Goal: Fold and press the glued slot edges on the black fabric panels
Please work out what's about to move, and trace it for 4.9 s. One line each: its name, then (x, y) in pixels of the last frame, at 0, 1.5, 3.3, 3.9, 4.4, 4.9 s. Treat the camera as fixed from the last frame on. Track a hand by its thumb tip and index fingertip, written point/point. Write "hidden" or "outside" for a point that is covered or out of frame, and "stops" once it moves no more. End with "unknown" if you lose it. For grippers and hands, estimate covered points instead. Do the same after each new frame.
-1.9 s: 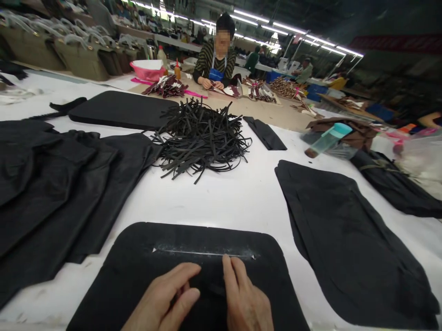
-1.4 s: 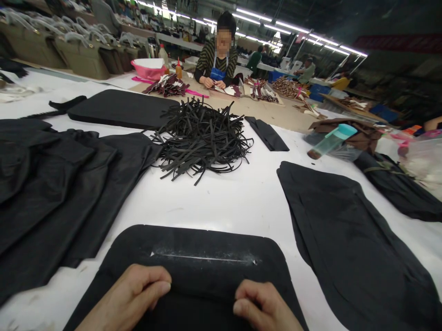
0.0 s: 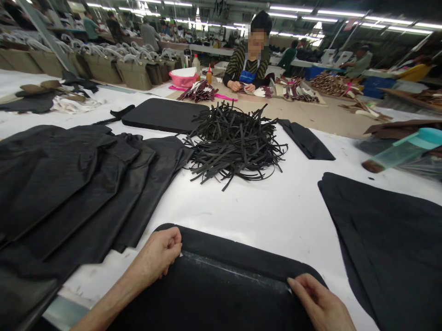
thin black strip: (233, 265) (251, 276) stops
left hand: (182, 245)/(179, 250) (175, 269)/(205, 255) unknown
right hand: (290, 280)/(297, 299) (300, 295)/(284, 283) unknown

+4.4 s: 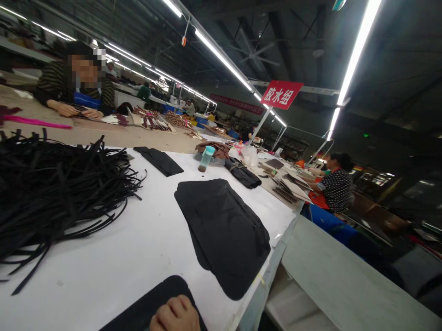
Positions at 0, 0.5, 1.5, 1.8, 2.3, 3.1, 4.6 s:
right hand: (154, 309)/(156, 327) (169, 320)/(149, 322) outside outside outside outside outside

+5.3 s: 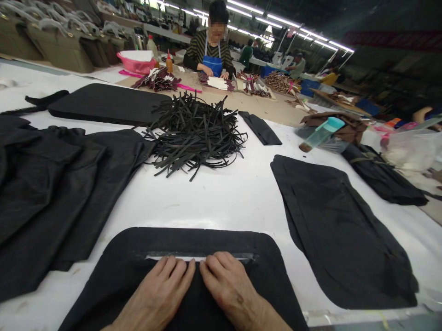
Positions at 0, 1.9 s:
black fabric panel with glued slot: (193, 289) (203, 287)
right hand: (205, 277)/(199, 269) (273, 280)/(254, 262)

